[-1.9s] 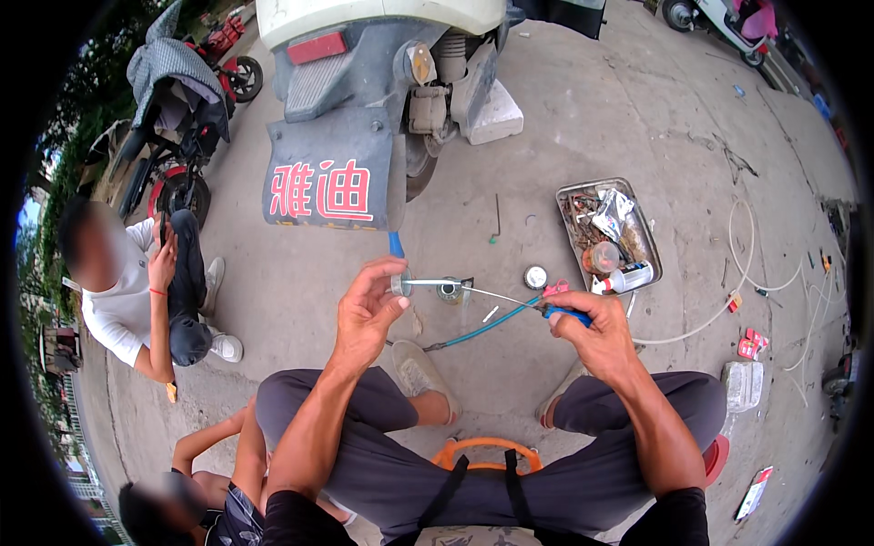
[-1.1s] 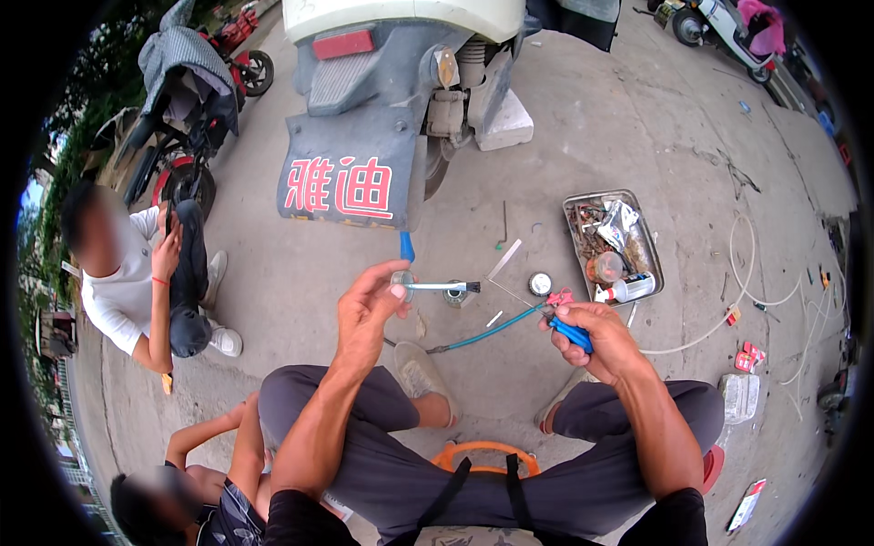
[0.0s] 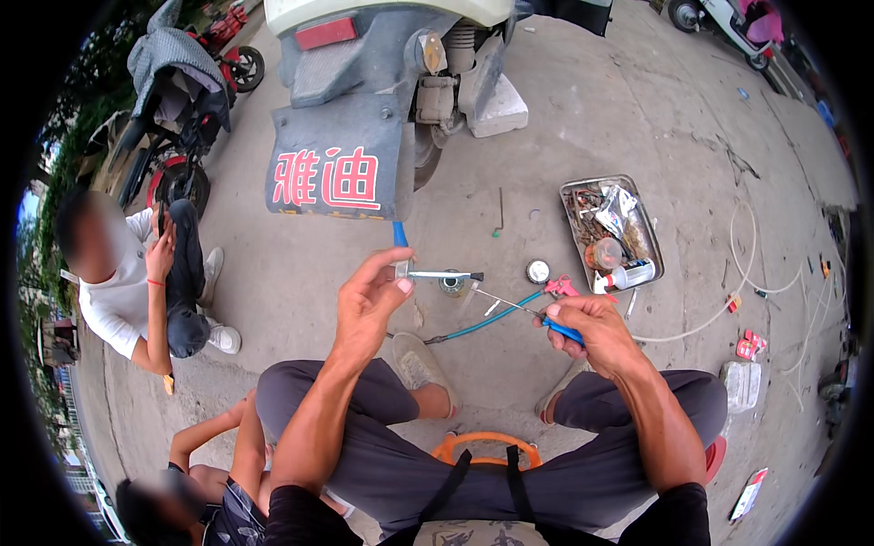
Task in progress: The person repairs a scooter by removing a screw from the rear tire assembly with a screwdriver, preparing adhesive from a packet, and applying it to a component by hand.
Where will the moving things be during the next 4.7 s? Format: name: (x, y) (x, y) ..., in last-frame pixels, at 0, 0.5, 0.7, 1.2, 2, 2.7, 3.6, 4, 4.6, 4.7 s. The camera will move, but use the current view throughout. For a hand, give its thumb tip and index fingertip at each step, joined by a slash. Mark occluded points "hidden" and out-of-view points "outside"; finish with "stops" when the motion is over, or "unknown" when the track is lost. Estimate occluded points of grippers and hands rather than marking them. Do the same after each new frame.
blue-handled tire plug tool with rubber strip: (556, 328) (556, 328) (557, 328) (566, 321) (563, 320) (565, 320) (521, 303) (488, 293) (475, 286) (475, 288)
metal glue cap with brush: (403, 272) (401, 270) (404, 266) (403, 270) (410, 273) (417, 276) (398, 287) (379, 291) stops
left hand: (409, 282)/(410, 254) (407, 288)/(407, 253) (410, 284)/(411, 249) (407, 282)/(410, 252) (412, 271)/(417, 254) (420, 275)/(423, 259) (410, 291)/(400, 269) (387, 295)/(378, 274) stops
right hand: (551, 307)/(539, 325) (551, 308)/(539, 325) (553, 309)/(541, 326) (562, 302)/(546, 320) (560, 301)/(546, 320) (561, 301)/(545, 323) (523, 307)/(514, 307) (489, 296)/(493, 295) (473, 280)/(472, 272) (470, 283)/(469, 274)

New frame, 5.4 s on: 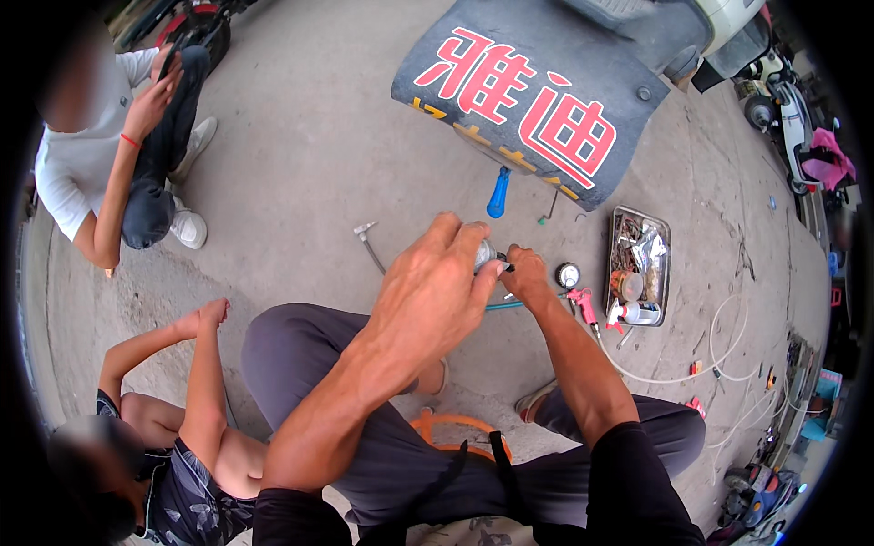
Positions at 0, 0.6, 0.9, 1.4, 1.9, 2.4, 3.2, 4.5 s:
blue-handled tire plug tool with rubber strip: (509, 268) (513, 266) (514, 266) (519, 271) (523, 281) (526, 287) (520, 296) (526, 295)
right hand: (503, 266)/(509, 263) (502, 267)/(513, 266) (506, 268)/(515, 267) (520, 276)/(524, 268) (524, 287)/(528, 278) (523, 291)/(530, 288) (516, 301)/(519, 288) (524, 301)/(525, 287)

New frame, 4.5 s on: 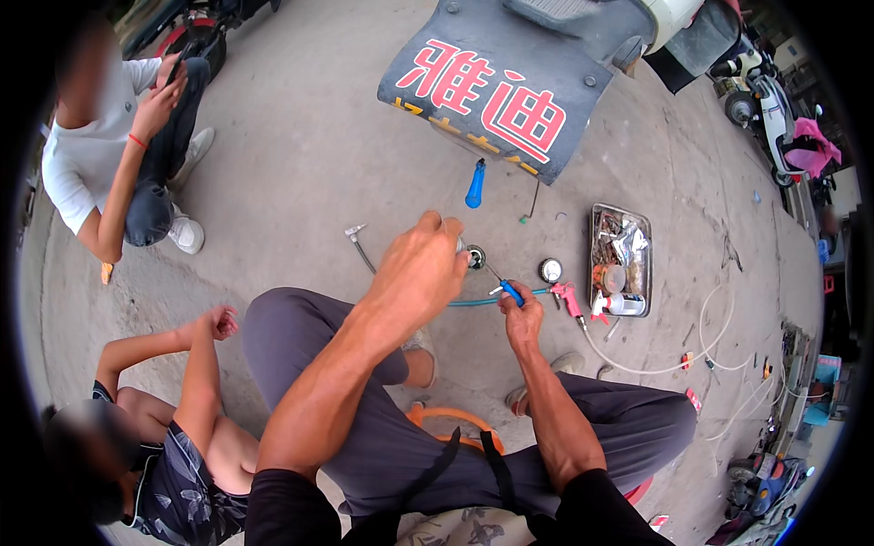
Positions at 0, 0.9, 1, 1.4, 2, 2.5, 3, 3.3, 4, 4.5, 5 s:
blue-handled tire plug tool with rubber strip: (509, 289) (499, 290) (499, 290) (499, 291) (495, 291) (491, 293) (511, 288) (539, 284) (555, 278) (520, 286) (523, 274)
metal glue cap with brush: (460, 247) (459, 257) (459, 257) (458, 260) (454, 251) (449, 250) (451, 248) (473, 256) stops
left hand: (461, 258)/(455, 233) (433, 264)/(442, 243) (433, 263)/(440, 244) (436, 264)/(436, 243) (434, 258)/(431, 235) (432, 255)/(427, 235) (440, 253)/(431, 235) (454, 265)/(454, 247) (450, 265)/(459, 253) (450, 263)/(454, 254) (417, 187)/(418, 186)
right hand: (507, 295)/(508, 282) (497, 296)/(500, 281) (496, 296)/(499, 283) (494, 294)/(497, 285) (492, 294)/(496, 283) (492, 300)/(494, 286) (513, 291)/(509, 282) (549, 284)/(533, 276) (566, 277)/(544, 272) (524, 280)/(509, 289) (529, 271)/(510, 275)

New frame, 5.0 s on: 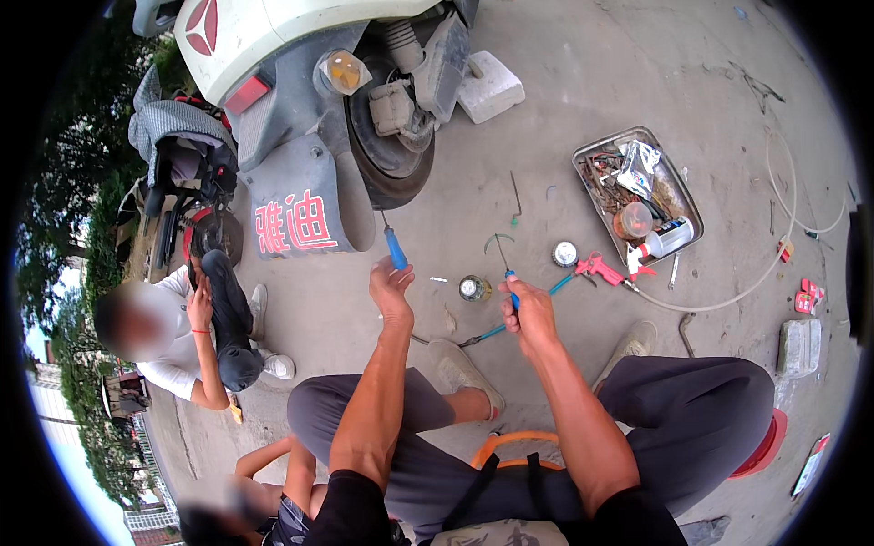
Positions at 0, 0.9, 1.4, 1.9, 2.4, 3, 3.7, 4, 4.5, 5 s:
blue-handled tire plug tool with rubber strip: (512, 284) (488, 270) (421, 285) (409, 275) (406, 275) (387, 262) (397, 261) (400, 254) (378, 242) (375, 234)
blue-handled screwdriver awl: (395, 248) (399, 279) (467, 339) stops
left hand: (387, 263)/(393, 258) (397, 280)/(410, 285) (341, 258)/(332, 248) (325, 229)/(329, 202) (318, 221)/(333, 210) (342, 218)/(335, 208) (341, 218)/(332, 205) stops
right hand: (513, 278)/(502, 291) (482, 274)/(480, 271) (412, 284)/(418, 273) (400, 275)/(407, 262) (399, 276)/(406, 261) (396, 280)/(396, 254) (386, 259)/(395, 260) (389, 252)/(396, 259) (368, 244)/(373, 246) (367, 235)/(373, 233)

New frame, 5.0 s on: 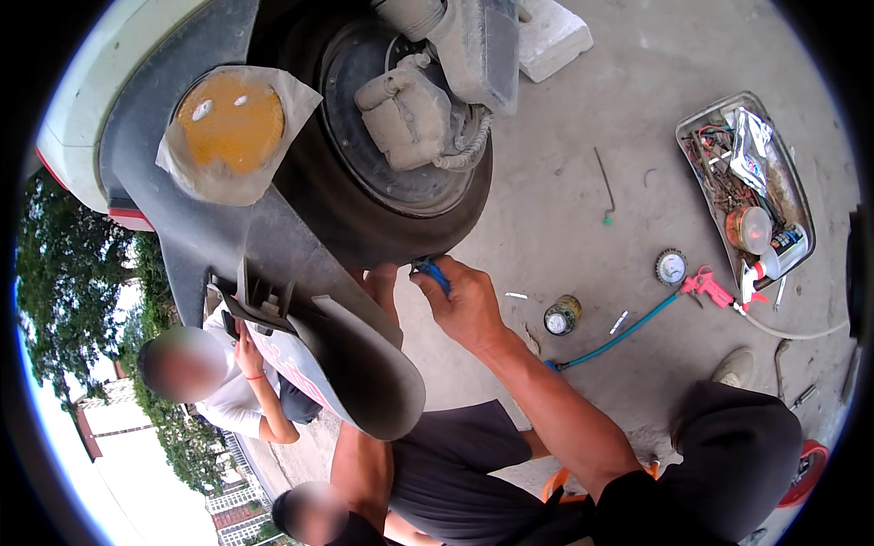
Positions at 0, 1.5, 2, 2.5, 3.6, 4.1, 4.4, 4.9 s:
blue-handled tire plug tool with rubber strip: (432, 273) (444, 294) (471, 347) (479, 367) (495, 389) (483, 362) (484, 326) (471, 283)
left hand: (384, 266)/(361, 248) (381, 261)/(367, 235) (396, 255)/(383, 242) (379, 246)/(366, 227) (381, 252)/(369, 234) (387, 251)/(372, 237) (356, 261)/(351, 248) (385, 249)/(356, 256)
right hand: (420, 279)/(428, 271) (433, 302)/(440, 297) (452, 344)/(454, 321) (456, 358)/(456, 333) (468, 376)/(467, 351) (466, 356)/(469, 333) (471, 341)/(482, 310) (504, 335)/(515, 328)

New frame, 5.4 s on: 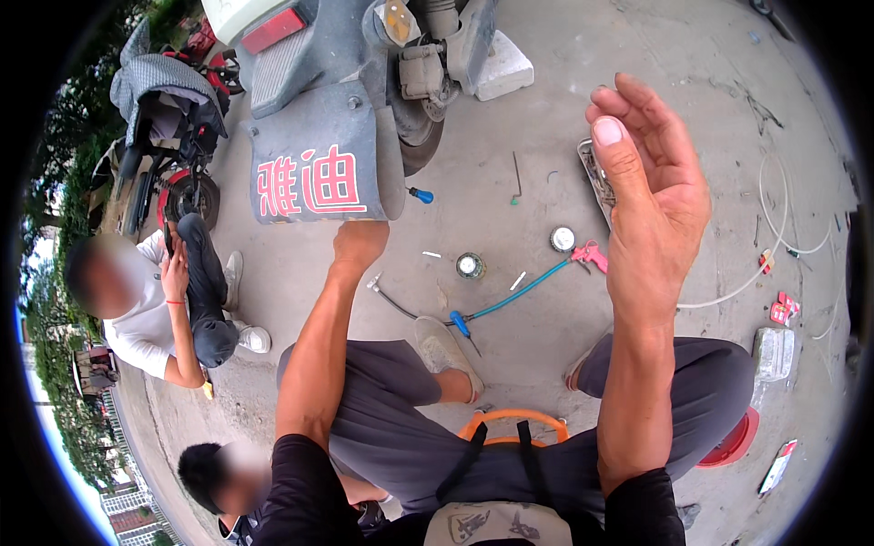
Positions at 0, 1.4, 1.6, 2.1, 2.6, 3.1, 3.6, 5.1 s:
metal glue cap with brush: (467, 265) (464, 282) (462, 288) (459, 310) (462, 291) (471, 302) (467, 334) (457, 343)
glue can with yellow label: (470, 266) (476, 285) (477, 292) (475, 319) (474, 303) (498, 312) (483, 352) (467, 354)
left hand: (394, 211)/(374, 205) (500, 324)/(475, 271) (488, 311)/(473, 267) (471, 332)/(485, 293) (489, 307)/(478, 269) (494, 311)/(478, 278) (496, 347)/(487, 300) (476, 334)/(469, 322)
right hand: (613, 122)/(625, 89) (495, 321)/(507, 277) (491, 316)/(504, 277) (496, 346)/(498, 300) (500, 328)/(509, 277) (515, 332)/(522, 278) (513, 370)/(515, 318) (511, 386)/(503, 334)

